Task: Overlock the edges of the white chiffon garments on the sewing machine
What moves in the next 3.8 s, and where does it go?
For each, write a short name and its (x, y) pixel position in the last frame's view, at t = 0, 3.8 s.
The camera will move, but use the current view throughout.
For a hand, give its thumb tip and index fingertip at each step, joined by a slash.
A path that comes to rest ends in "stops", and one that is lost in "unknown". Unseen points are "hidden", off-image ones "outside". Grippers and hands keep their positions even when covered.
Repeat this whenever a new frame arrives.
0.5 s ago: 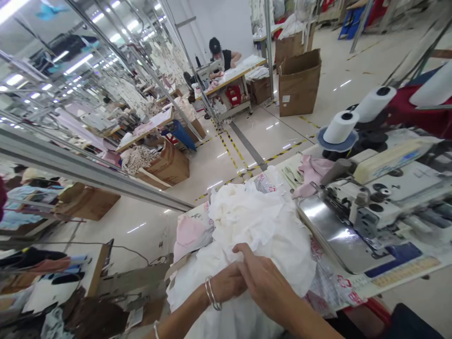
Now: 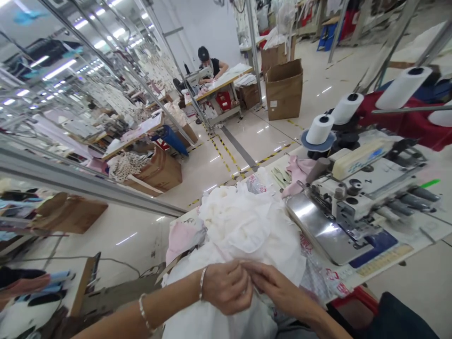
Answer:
pile of white chiffon garments: (237, 250) (246, 248)
left hand: (251, 296)/(251, 289) (230, 261)/(232, 265)
right hand: (250, 274)/(239, 272) (237, 263)/(236, 258)

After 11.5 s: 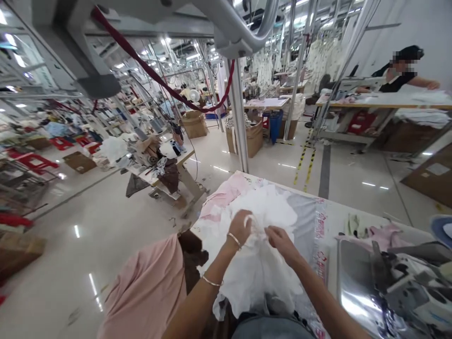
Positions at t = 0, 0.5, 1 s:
left hand: (251, 218)/(248, 213) (238, 220)/(237, 217) (245, 214)/(244, 213)
right hand: (262, 226)/(262, 231) (300, 229)/(299, 241) (271, 230)/(270, 230)

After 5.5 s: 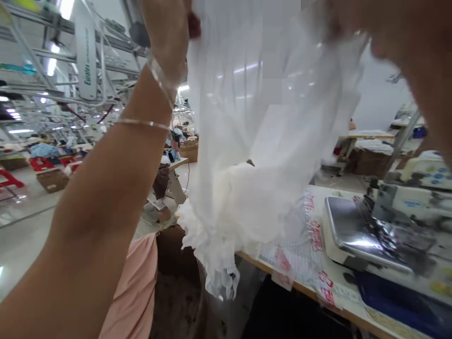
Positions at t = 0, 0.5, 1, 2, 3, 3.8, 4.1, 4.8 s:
white chiffon garment: (272, 113) (309, 279) (319, 284) (337, 259) (338, 254) (342, 248) (331, 248) (341, 248)
left hand: (154, 6)/(196, 15) (330, 214)/(330, 219) (362, 234)/(363, 234) (390, 255)/(402, 247) (388, 256)/(399, 245) (386, 242)/(399, 244) (401, 256)/(405, 252) (393, 250)/(401, 252)

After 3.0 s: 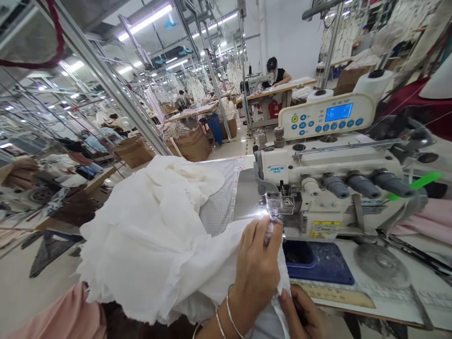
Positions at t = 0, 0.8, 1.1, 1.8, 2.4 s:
white chiffon garment: (219, 268) (219, 263) (218, 259) (227, 255) (230, 255)
left hand: (270, 243)/(281, 225) (267, 229)/(277, 228) (275, 244)/(277, 240) (269, 239)/(275, 239) (266, 228)/(274, 229)

